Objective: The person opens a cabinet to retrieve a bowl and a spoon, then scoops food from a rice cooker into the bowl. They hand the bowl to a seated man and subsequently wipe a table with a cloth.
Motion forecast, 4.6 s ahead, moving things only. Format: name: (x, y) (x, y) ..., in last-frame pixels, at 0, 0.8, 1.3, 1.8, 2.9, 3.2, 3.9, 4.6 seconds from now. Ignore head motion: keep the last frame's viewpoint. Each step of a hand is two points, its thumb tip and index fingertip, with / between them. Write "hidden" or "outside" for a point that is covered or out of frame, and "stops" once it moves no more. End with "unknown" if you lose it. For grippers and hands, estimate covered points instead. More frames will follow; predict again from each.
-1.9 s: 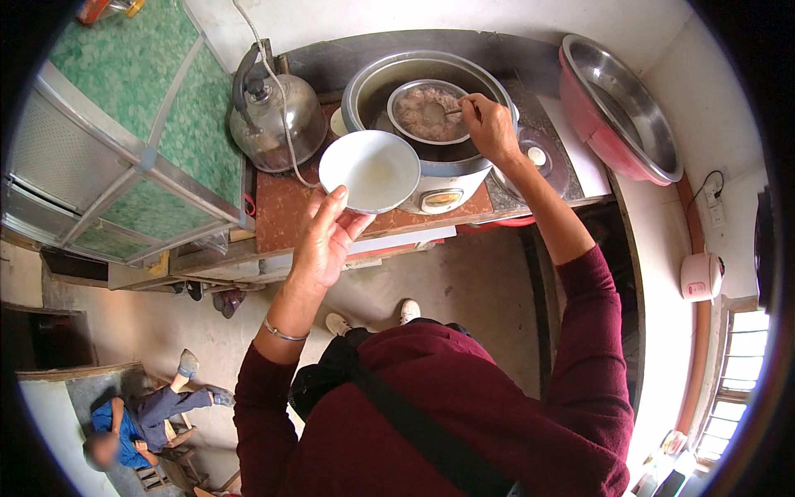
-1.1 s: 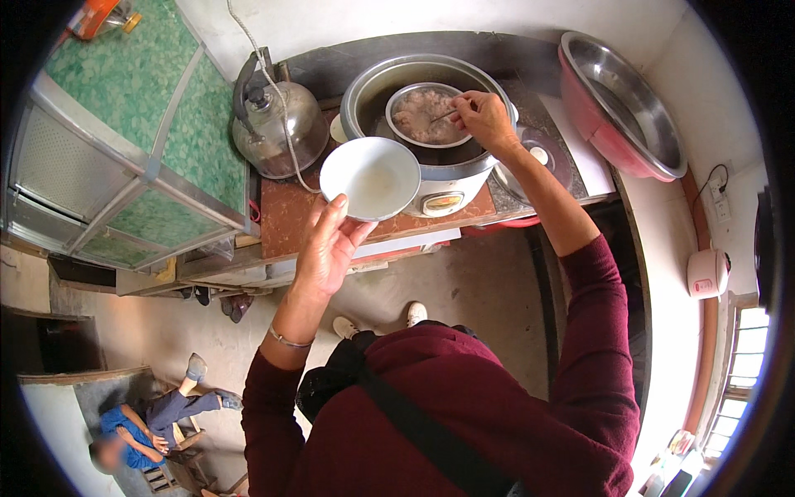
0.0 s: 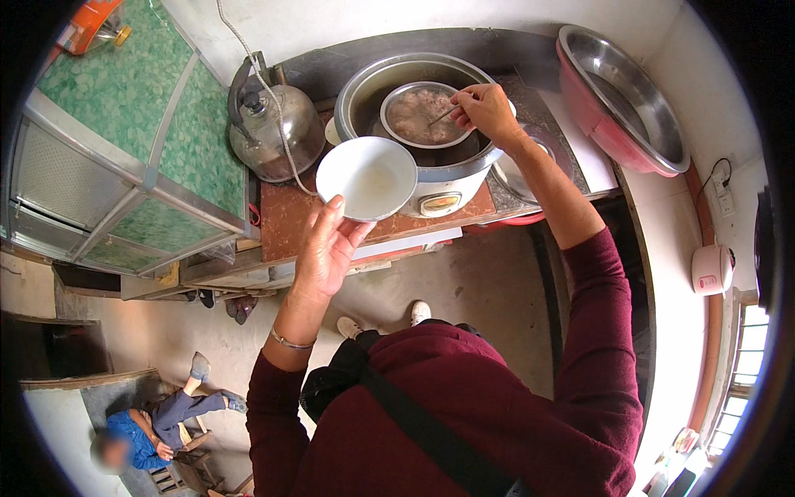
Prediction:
white ceramic bowl: (366, 179) (369, 174) (388, 133) (406, 116) (369, 134) (363, 137) (379, 128) (377, 127)
long metal spoon: (447, 113) (444, 114) (463, 80) (455, 85) (456, 101) (454, 110) (456, 68) (444, 80)
chunk of cooked meat: hidden (408, 126) (427, 90) (408, 107) (375, 135) (369, 139) (383, 130) (382, 128)
left hand: (334, 199)/(346, 185) (337, 193)/(346, 179) (364, 145)/(365, 137) (383, 128)/(387, 125) (345, 149)/(351, 143) (339, 154)/(345, 147) (360, 142)/(359, 130) (357, 142)/(359, 134)
right hand: (457, 95)/(452, 102) (463, 93)/(455, 102) (493, 60)/(483, 66) (487, 65)/(472, 71) (477, 94)/(472, 91) (466, 101)/(462, 100) (497, 52)/(484, 57) (480, 94)/(471, 81)

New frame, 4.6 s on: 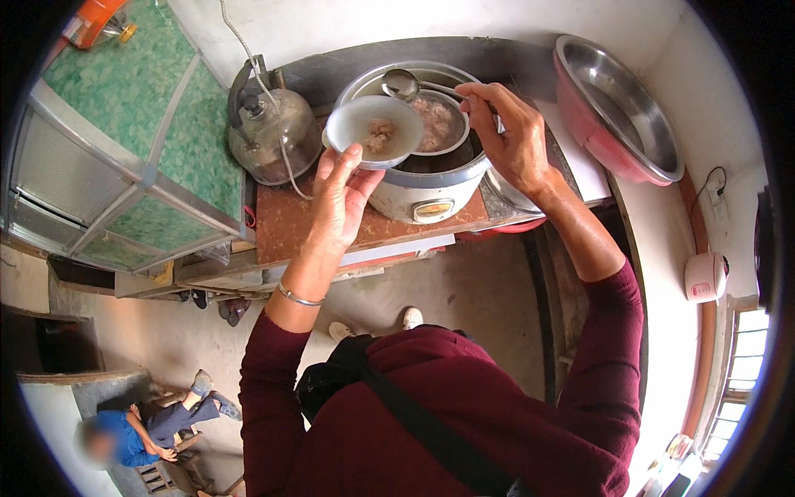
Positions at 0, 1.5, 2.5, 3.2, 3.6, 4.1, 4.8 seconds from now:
white ceramic bowl: (374, 133) (366, 143) (259, 228) (253, 234) (264, 220) (243, 230) (231, 241)
long metal spoon: (440, 88) (412, 95) (287, 251) stops
round metal rice cooker lid: (523, 175) (523, 175) (527, 172) (539, 183) (578, 175) (465, 92) (400, 112)
chunk of cooked meat: (379, 134) (370, 144) (265, 220) (259, 227) (273, 214) (250, 224) (237, 233)
left hand: (353, 147)/(356, 140) (345, 159)/(347, 149) (228, 263)/(242, 235) (223, 268)/(238, 241) (230, 252)/(248, 227) (213, 259)/(229, 236) (205, 271)/(219, 245)
right hand: (475, 103)/(466, 90) (446, 86)/(433, 84) (519, 161)/(531, 146) (550, 175)/(557, 164) (589, 168)/(592, 162) (497, 75)/(499, 55) (425, 101)/(415, 81)

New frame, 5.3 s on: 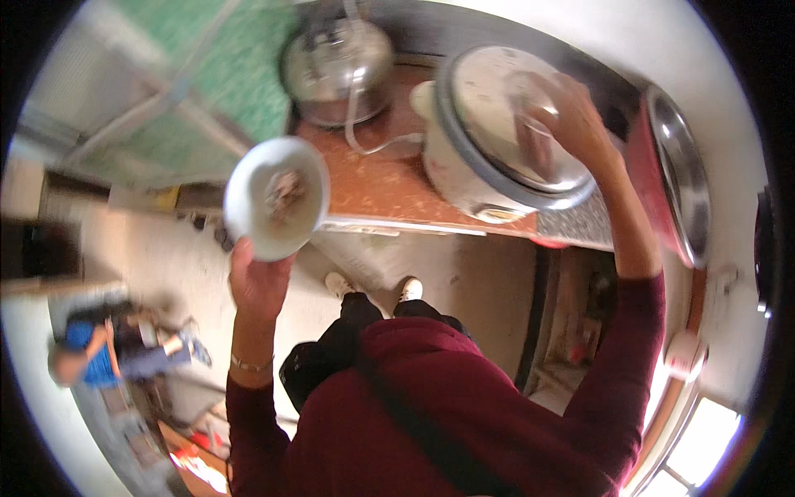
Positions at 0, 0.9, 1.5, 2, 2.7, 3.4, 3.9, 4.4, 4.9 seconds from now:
white ceramic bowl: (276, 199) (89, 444) (75, 408) (65, 388) (75, 377) (84, 361) stops
long metal spoon: (308, 242) (134, 344) (113, 353) (106, 354) (93, 362) stops
round metal rice cooker lid: (519, 119) (479, 170) stops
chunk of cooked meat: (284, 191) (141, 357) (122, 374) (112, 372) (107, 361) (111, 346) (111, 344) hidden hidden
left hand: (240, 239)/(257, 206) (139, 378)/(138, 358) (122, 387)/(122, 377) (111, 386)/(114, 376) (118, 405)/(125, 399) (135, 419)/(142, 416) (142, 420)/(148, 418) (162, 427)/(163, 423) (198, 458)/(197, 456)
right hand: (534, 108)/(530, 75) (134, 358)/(126, 356) (115, 362)/(104, 348) (100, 359)/(109, 361) (103, 353)/(106, 356) (112, 348)/(113, 346) (114, 345)/(121, 345) (143, 355)/(144, 353) (166, 392)/(169, 391)

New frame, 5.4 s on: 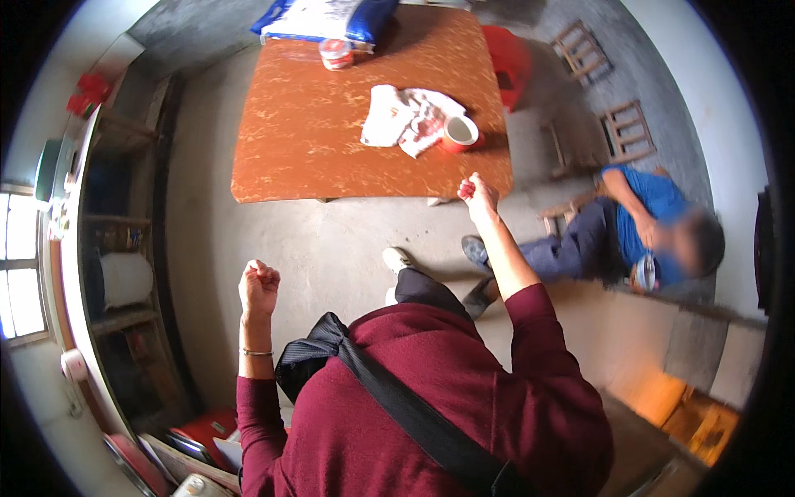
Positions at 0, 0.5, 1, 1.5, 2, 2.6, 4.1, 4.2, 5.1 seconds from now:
red mug with white interior: (460, 133) (471, 138) (284, 123) (127, 208) (97, 185) (71, 196) (66, 190) (66, 190) hidden
left hand: (262, 267)/(259, 269) (238, 278)/(232, 277) (161, 274)/(156, 273) (109, 235)/(112, 229) (98, 195)/(104, 199) (70, 205)/(75, 203) (97, 226)/(101, 222) (99, 224)/(105, 220) (155, 104)/(157, 108)
right hand: (473, 173)/(469, 178) (467, 137)/(464, 135) (305, 131)/(302, 132) (143, 193)/(140, 199) (104, 181)/(103, 186) (118, 126)/(121, 127) (105, 182)/(105, 180) (106, 183)/(106, 181) (116, 153)/(119, 151)

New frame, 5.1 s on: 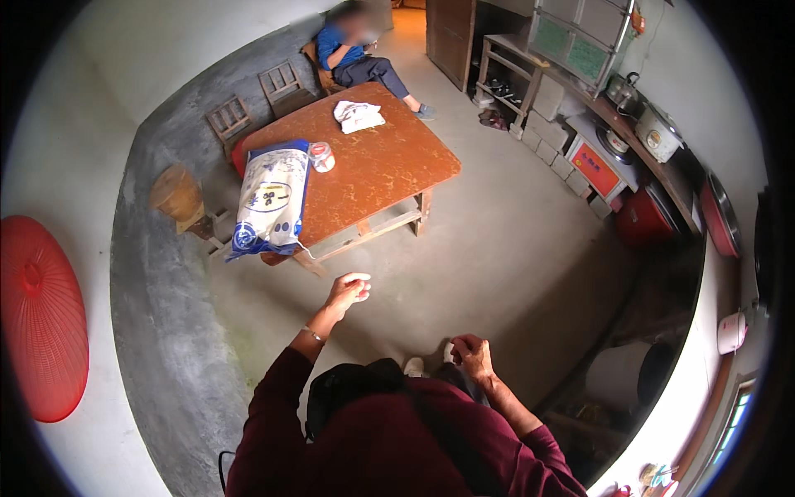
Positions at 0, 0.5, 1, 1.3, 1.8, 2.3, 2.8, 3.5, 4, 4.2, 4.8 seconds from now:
white stained cloth: (359, 116) (359, 116) (359, 116) (359, 116) (359, 116) (356, 114) (364, 124) (399, 158) (357, 214) (404, 188) (368, 189)
left hand: (364, 281)/(369, 278) (290, 256)/(294, 252) (275, 239)/(278, 236) (270, 201)/(272, 197) (285, 192)/(266, 173) stops
right hand: (456, 340)/(452, 344) (383, 269)/(382, 275) (345, 247)/(346, 253) (334, 233)/(335, 240) (349, 179)/(349, 185) (356, 127)/(358, 114) (348, 130)/(351, 120) (386, 162)/(389, 152) (348, 224)/(344, 222) (394, 194)/(393, 184) (361, 200)/(353, 192)

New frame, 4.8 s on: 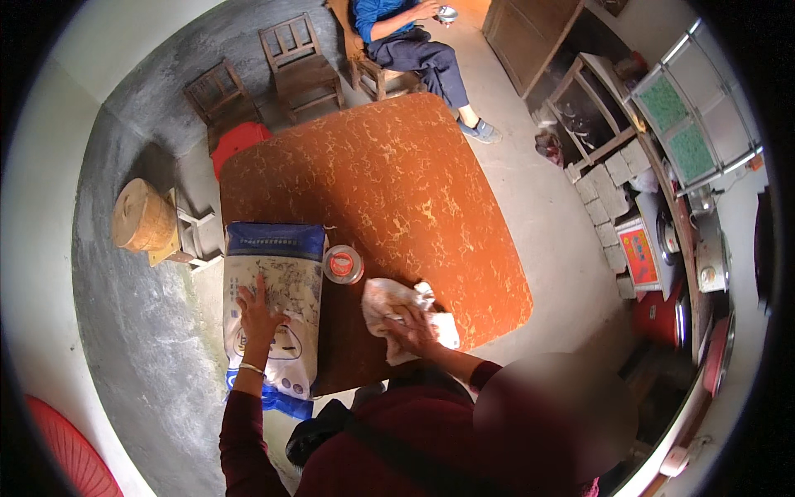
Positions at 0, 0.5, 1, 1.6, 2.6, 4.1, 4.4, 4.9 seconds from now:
white stained cloth: (407, 319) (483, 230) (483, 318) (394, 345) (451, 326) (416, 312) (468, 278) (479, 327)
right hand: (396, 334)/(387, 321) (470, 229)/(474, 214) (476, 313)/(481, 300) (379, 348)/(371, 338) (435, 324)/(436, 310) (401, 313)/(394, 301) (445, 281)/(455, 261) (465, 332)/(474, 320)

